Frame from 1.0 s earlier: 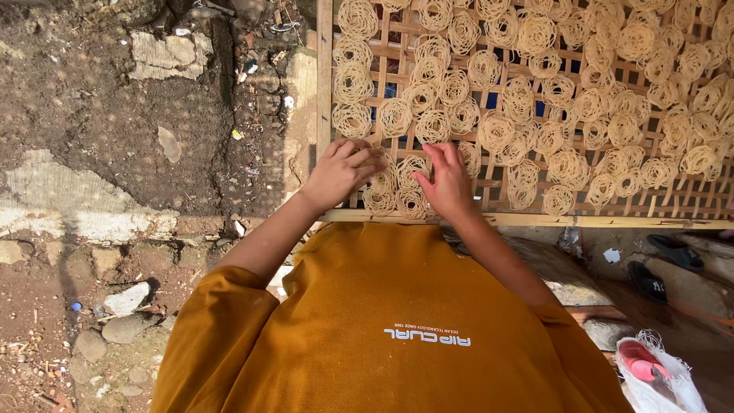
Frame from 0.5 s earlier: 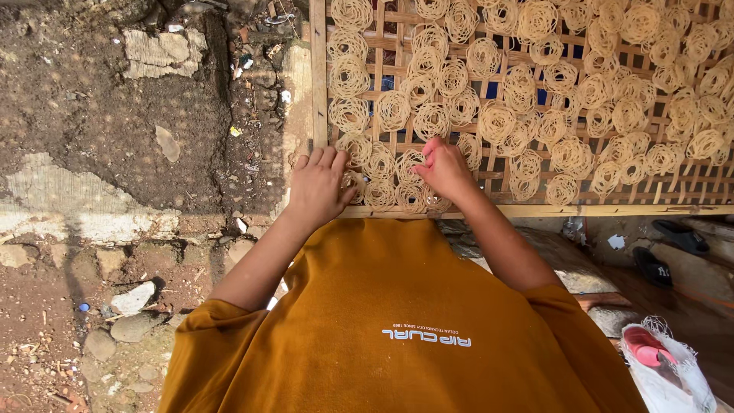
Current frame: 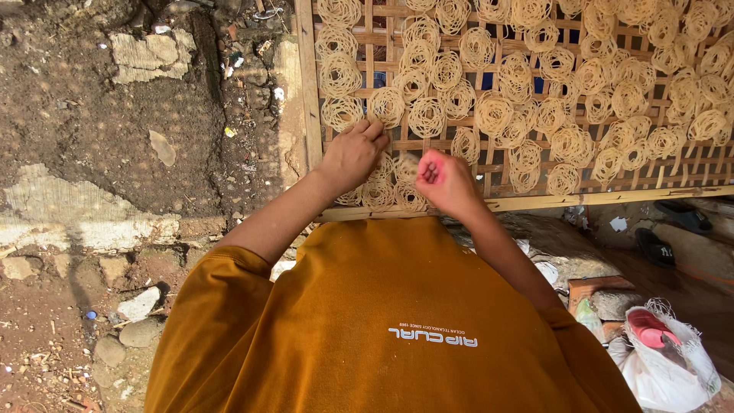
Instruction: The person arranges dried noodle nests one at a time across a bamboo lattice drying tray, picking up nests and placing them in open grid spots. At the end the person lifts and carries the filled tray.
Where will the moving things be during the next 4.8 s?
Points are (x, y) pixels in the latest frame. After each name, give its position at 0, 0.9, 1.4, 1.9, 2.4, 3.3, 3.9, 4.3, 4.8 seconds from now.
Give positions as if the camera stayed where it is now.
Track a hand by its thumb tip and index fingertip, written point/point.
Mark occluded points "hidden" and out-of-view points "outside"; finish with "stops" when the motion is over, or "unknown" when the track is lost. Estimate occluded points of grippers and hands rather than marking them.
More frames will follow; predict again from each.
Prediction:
dried noodle nest: (406, 169) (430, 143) (433, 145) (423, 148) (423, 148) hidden hidden hidden hidden
dried noodle nest: (380, 169) (389, 115) (383, 137) (381, 146) (381, 146) hidden hidden hidden hidden
dried noodle nest: (350, 147) (341, 143) (334, 140) (334, 140) (334, 140) hidden hidden hidden hidden
dried noodle nest: (409, 196) (409, 196) (409, 196) (403, 191) (435, 160) hidden hidden hidden hidden
left hand: (375, 158)/(383, 141) (386, 140)/(387, 133) (372, 168)/(378, 156) (373, 210)/(376, 187) (376, 202)/(374, 173) (353, 116)/(356, 94) (366, 92)/(361, 76) (347, 76)/(343, 58) (350, 79)/(352, 70)
right hand: (418, 179)/(424, 175) (458, 162)/(465, 161) (447, 176)/(448, 160) (399, 208)/(403, 197) (443, 159)/(447, 159) (432, 99)/(426, 83) (331, 33)/(344, 10) (342, 17)/(347, 10) (408, 26)/(405, 10)

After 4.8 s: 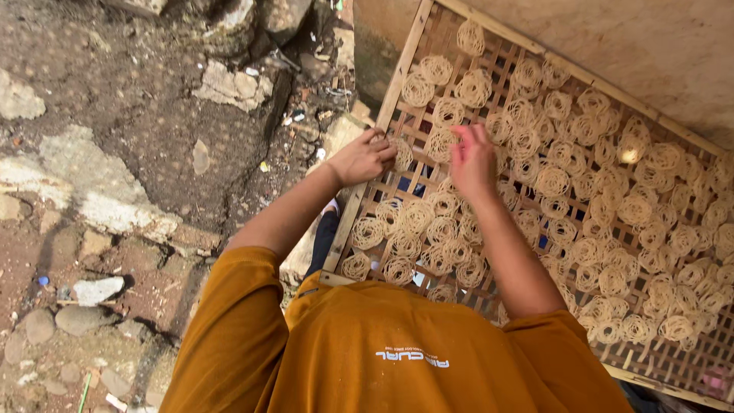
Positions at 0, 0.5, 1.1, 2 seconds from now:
bamboo lattice drying tray: (556, 206) (556, 206) (556, 206) (513, 218)
dried noodle nest: (398, 154) (400, 173) stops
left hand: (387, 169)/(391, 163) (389, 153)/(399, 135) (392, 239)/(397, 207) (260, 213)/(264, 225)
right hand: (449, 149)/(450, 137) (403, 208)/(407, 199) (431, 157)/(456, 130) (443, 348)/(434, 329)

